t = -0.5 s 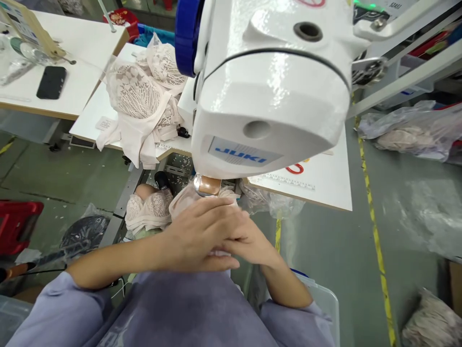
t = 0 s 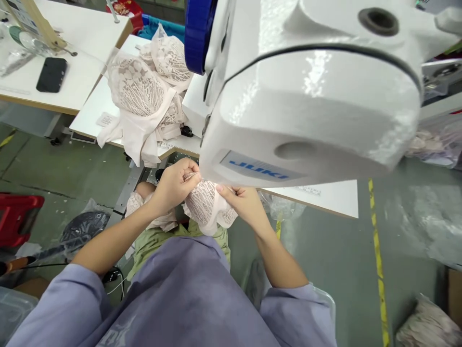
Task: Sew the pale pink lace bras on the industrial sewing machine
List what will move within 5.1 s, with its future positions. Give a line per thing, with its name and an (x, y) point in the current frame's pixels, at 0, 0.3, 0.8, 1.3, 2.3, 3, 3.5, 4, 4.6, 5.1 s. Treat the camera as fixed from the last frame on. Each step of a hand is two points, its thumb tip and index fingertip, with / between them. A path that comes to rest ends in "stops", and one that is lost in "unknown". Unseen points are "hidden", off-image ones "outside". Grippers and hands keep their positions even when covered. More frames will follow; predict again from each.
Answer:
pale pink lace bra: (148, 212) (148, 212) (148, 212) (148, 212) (148, 212) (142, 221) (192, 254) (211, 256) (214, 208) (208, 207)
left hand: (196, 176)/(195, 177) (195, 172)/(193, 174) (187, 187)/(182, 173) (222, 222)/(217, 202) (193, 222)/(196, 213) (154, 231)/(149, 242) (184, 230)/(184, 233) (221, 238)/(211, 245) (201, 177)/(192, 181) unknown
right hand: (217, 186)/(219, 197) (217, 185)/(217, 187) (224, 190)/(233, 204) (229, 200)/(225, 207) (208, 222)/(210, 200) (160, 244)/(161, 221) (191, 265)/(210, 268) (214, 251)/(209, 228) (219, 185)/(220, 191) (222, 204)/(212, 189)

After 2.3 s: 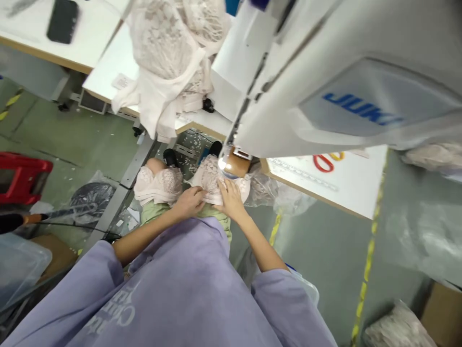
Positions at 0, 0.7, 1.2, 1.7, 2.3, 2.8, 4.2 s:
pale pink lace bra: (159, 185) (155, 191) (209, 224) (234, 227) (243, 180) (229, 182) (256, 199)
left hand: (202, 201)/(205, 193) (164, 204)/(158, 214) (196, 205)/(194, 208) (238, 214)/(225, 221) (225, 151)/(216, 153) unknown
right hand: (216, 203)/(220, 182) (168, 216)/(171, 196) (203, 236)/(220, 242) (229, 226)/(223, 205) (243, 162)/(240, 169) (242, 183)/(229, 169) (251, 208)/(245, 205)

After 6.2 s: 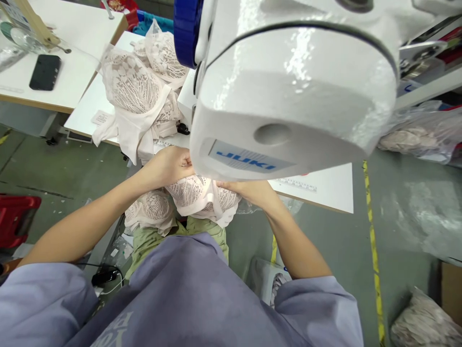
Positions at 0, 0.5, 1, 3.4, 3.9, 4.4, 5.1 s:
pale pink lace bra: (204, 197) (204, 197) (214, 205) (205, 207) (197, 205) (195, 200) (195, 200)
pale pink lace bra: (150, 211) (150, 211) (150, 211) (150, 211) (150, 211) (144, 214) (186, 237)
right hand: (214, 182)/(214, 173) (228, 182)/(227, 170) (240, 201)/(236, 191) (231, 198)/(229, 204) (228, 204)/(237, 192) (199, 206)/(210, 193) (195, 245)/(200, 247)

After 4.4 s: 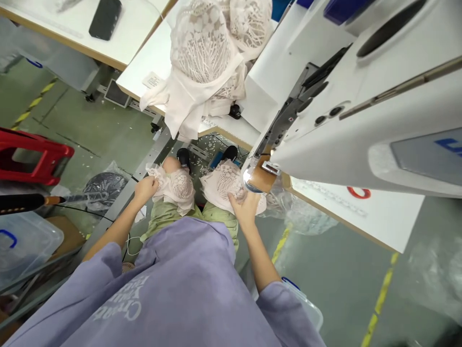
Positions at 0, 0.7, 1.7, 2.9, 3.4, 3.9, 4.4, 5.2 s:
pale pink lace bra: (172, 186) (227, 221) (275, 209) (257, 192) (266, 201) (271, 265) (261, 222) (249, 234)
left hand: (158, 181)/(154, 187) (211, 199)/(206, 205) (255, 168)/(241, 171) (244, 159)/(234, 160) (248, 163)/(236, 166) (272, 278)/(277, 256) (257, 205)/(238, 213) (257, 232)/(241, 232)
right hand: (229, 194)/(242, 184) (233, 231)/(231, 234) (276, 184)/(270, 193) (244, 211)/(230, 190) (271, 217)/(262, 215) (259, 259)/(254, 262) (248, 224)/(233, 215) (264, 251)/(260, 215)

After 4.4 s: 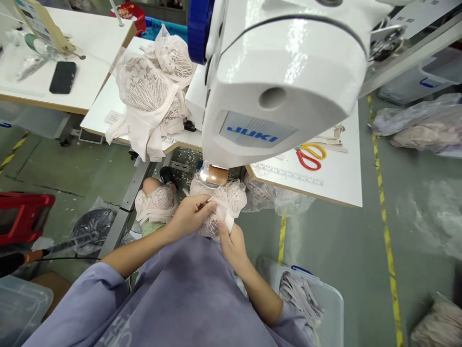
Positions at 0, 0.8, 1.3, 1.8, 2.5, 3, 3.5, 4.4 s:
pale pink lace bra: (217, 216) (205, 229) (214, 197) (213, 180) (218, 179) (220, 180) (226, 185) (212, 188)
left hand: (217, 202)/(204, 214) (221, 226)/(210, 231) (207, 183)/(182, 183) (202, 162)/(184, 161) (196, 162)/(182, 155) (200, 163)/(184, 159) (204, 164)/(186, 165) (204, 170)/(201, 171)
right hand: (217, 222)/(207, 217) (225, 240)/(221, 211) (221, 189)/(227, 199) (222, 174)/(220, 166) (223, 174)/(222, 168) unknown

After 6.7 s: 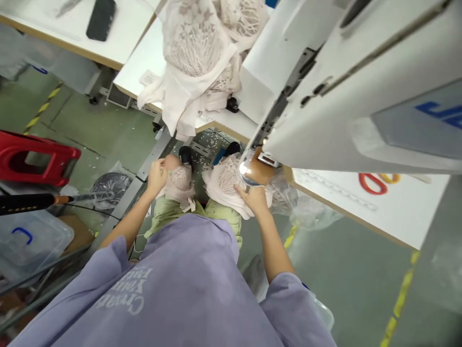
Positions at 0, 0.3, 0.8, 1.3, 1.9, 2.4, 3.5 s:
pale pink lace bra: (177, 182) (173, 185) (192, 206) (247, 227) (255, 189) (249, 186) (251, 206)
left hand: (166, 170)/(167, 164) (156, 179)/(154, 185) (184, 186)/(186, 189) (251, 216)/(238, 221) (248, 153)/(239, 156) (242, 152)/(236, 154) (250, 232)/(263, 229)

